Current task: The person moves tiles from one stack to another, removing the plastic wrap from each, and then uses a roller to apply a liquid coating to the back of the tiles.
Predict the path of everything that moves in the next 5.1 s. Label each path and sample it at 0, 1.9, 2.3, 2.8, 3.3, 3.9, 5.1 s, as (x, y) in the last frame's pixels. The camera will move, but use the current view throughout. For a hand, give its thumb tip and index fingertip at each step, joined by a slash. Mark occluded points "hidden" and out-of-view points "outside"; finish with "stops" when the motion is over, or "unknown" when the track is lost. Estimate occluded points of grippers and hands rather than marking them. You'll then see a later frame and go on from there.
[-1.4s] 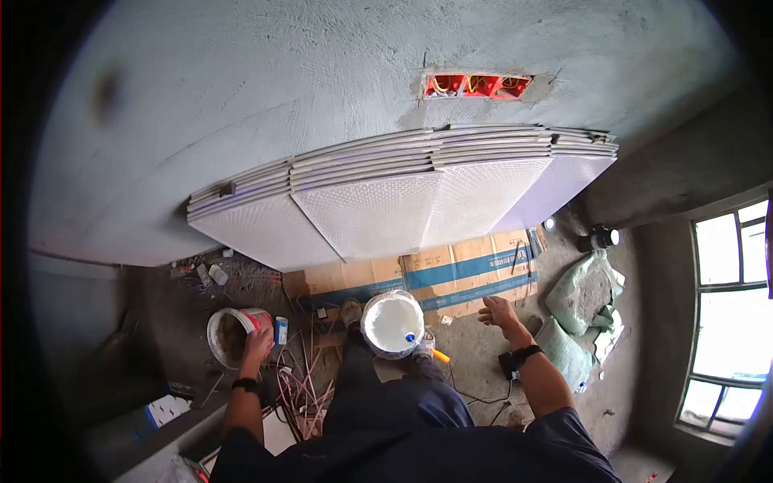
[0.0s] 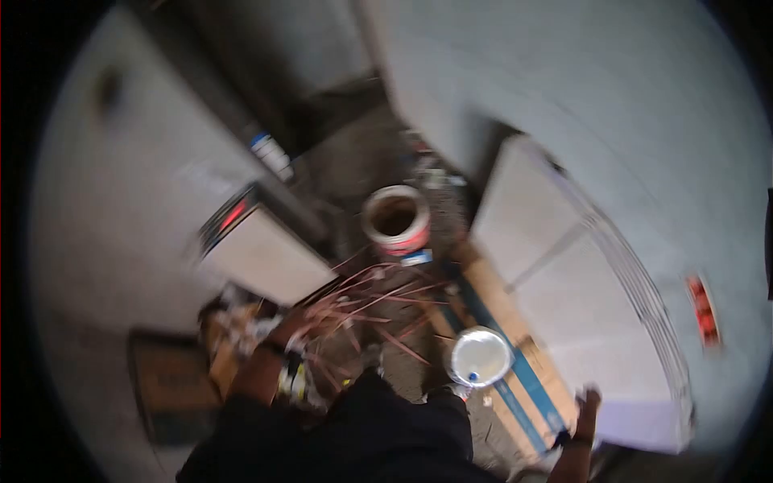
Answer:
large beige ceramic tile: (268, 256) (231, 279) (235, 282) (236, 281) (239, 280) (243, 284) (209, 268)
left hand: (323, 319)/(325, 312) (236, 305)/(236, 305) (236, 306)/(236, 308) (237, 309)/(236, 307) (238, 308)/(237, 305) (238, 310)/(237, 306) (209, 270)/(213, 269)
right hand: (593, 388)/(592, 382) (281, 279)/(287, 278) (285, 281)/(294, 280) (282, 282)/(291, 280) (286, 280)/(293, 278) (297, 285)/(302, 283) (230, 275)/(237, 265)

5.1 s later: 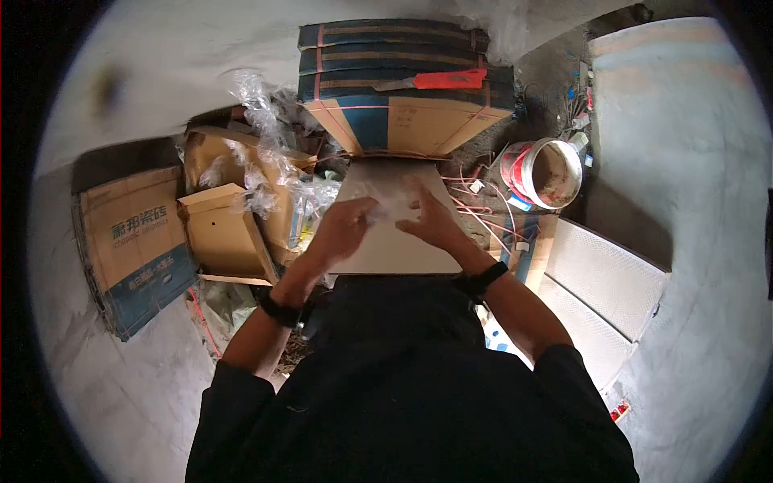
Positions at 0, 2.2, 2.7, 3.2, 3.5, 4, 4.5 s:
large beige ceramic tile: (393, 227) (393, 227) (398, 218) (403, 216) (418, 263) (442, 409) (447, 480)
clear plastic wrap: (386, 200) (366, 204) hidden hidden hidden hidden hidden
left hand: (375, 219)/(378, 211) (350, 204)/(356, 194) (313, 237)/(318, 241) (321, 257)/(324, 234) (317, 292)/(323, 270) (389, 392)/(395, 378) (460, 464)/(459, 455)
right hand: (398, 218)/(408, 187) (398, 240)/(389, 214) (467, 246)/(465, 244) (462, 247)/(466, 234) (450, 299)/(463, 288) (424, 413)/(440, 413) outside

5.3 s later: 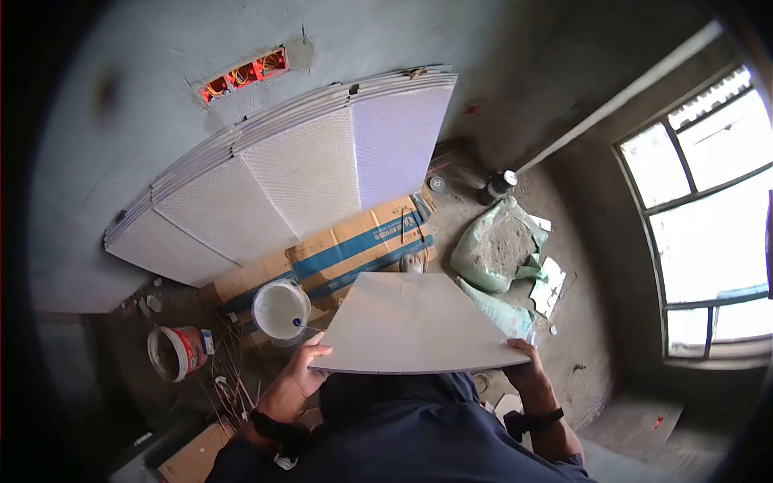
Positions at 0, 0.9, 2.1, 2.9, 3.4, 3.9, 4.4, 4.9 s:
large beige ceramic tile: (413, 324) (421, 188) (419, 182) (416, 175) (411, 152) (403, 145) stops
left hand: (331, 347)/(342, 333) (381, 191)/(383, 186) (384, 172)/(385, 169) (370, 154)/(376, 154) (366, 118)/(359, 138) (360, 109)/(353, 131) (356, 112)/(355, 129) (359, 111)/(360, 132)
right hand: (506, 350)/(504, 350) (485, 161)/(479, 165) (479, 147)/(474, 154) (471, 132)/(465, 139) (465, 104)/(457, 120) (459, 89)/(451, 108) (456, 87)/(450, 106) (459, 94)/(453, 113)

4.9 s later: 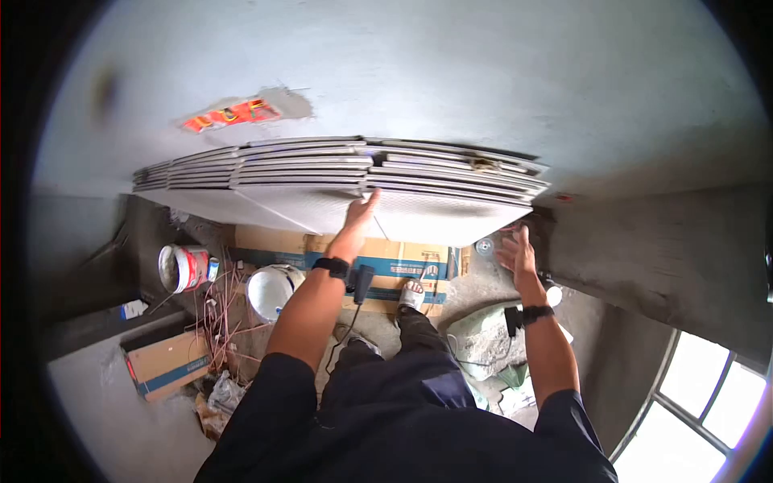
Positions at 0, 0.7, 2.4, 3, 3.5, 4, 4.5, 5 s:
large beige ceramic tile: (444, 217) (387, 234) stops
left hand: (378, 190)/(374, 213) (340, 241)/(339, 241) (211, 412)/(210, 414) (175, 371)/(176, 367) (160, 348)/(162, 338) (193, 344)/(199, 331) (199, 337)/(202, 334) (201, 333)/(202, 331)
right hand: (526, 228)/(512, 234) (498, 312)/(494, 313) (235, 375)/(245, 377) (259, 412)/(265, 413) (234, 355)/(242, 358) (267, 396)/(277, 398) (292, 345)/(304, 335) (305, 345)/(312, 339)

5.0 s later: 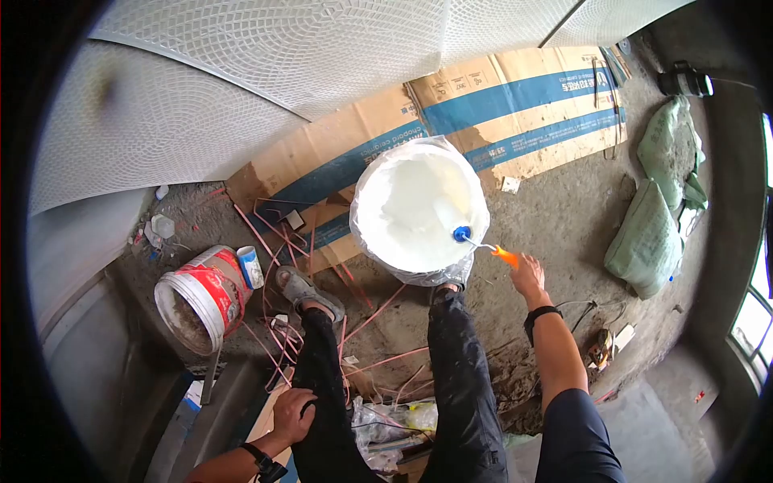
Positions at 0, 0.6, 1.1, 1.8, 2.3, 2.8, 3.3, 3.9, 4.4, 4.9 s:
paint roller with orange handle: (479, 244) (459, 246) (421, 287) (406, 231) (397, 218) (400, 213) (402, 224) (404, 216) (405, 223) (400, 228)
left hand: (313, 408)/(313, 400) (318, 411)/(317, 405) (310, 411)/(309, 406) (305, 409)/(306, 403) (285, 403)/(288, 397) (284, 402)/(286, 395) (288, 404)/(290, 397) (288, 401)/(290, 395) (291, 402)/(293, 396) (296, 405)/(298, 399)
right hand: (514, 274)/(518, 256) (485, 321)/(482, 300) (486, 335)/(478, 308) (445, 231)/(451, 228) (423, 224)/(426, 225) (423, 218)/(429, 218) (436, 233)/(438, 230) (427, 213)/(432, 213) (430, 224)/(433, 225) (432, 238)/(437, 233)

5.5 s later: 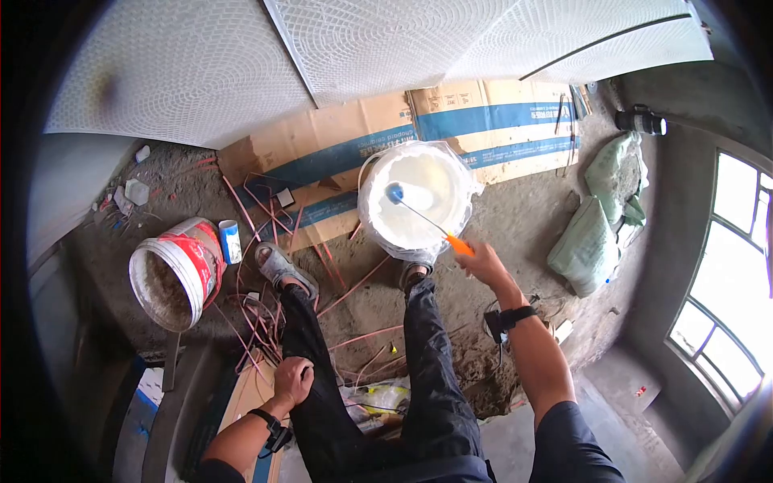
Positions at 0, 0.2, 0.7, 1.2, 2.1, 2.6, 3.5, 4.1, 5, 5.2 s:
paint roller with orange handle: (426, 219) (433, 233) (450, 233) (473, 231) (443, 228) (442, 228) (450, 231) (471, 225) (442, 225) (437, 231)
right hand: (456, 257)/(459, 255) (460, 272)/(468, 268) (456, 277)/(464, 275) (468, 276)/(476, 278) (449, 272)/(457, 271) (450, 272)/(457, 270) (460, 276)/(466, 274) (460, 278)/(464, 274) (444, 276)/(456, 275) (443, 275)/(456, 272)

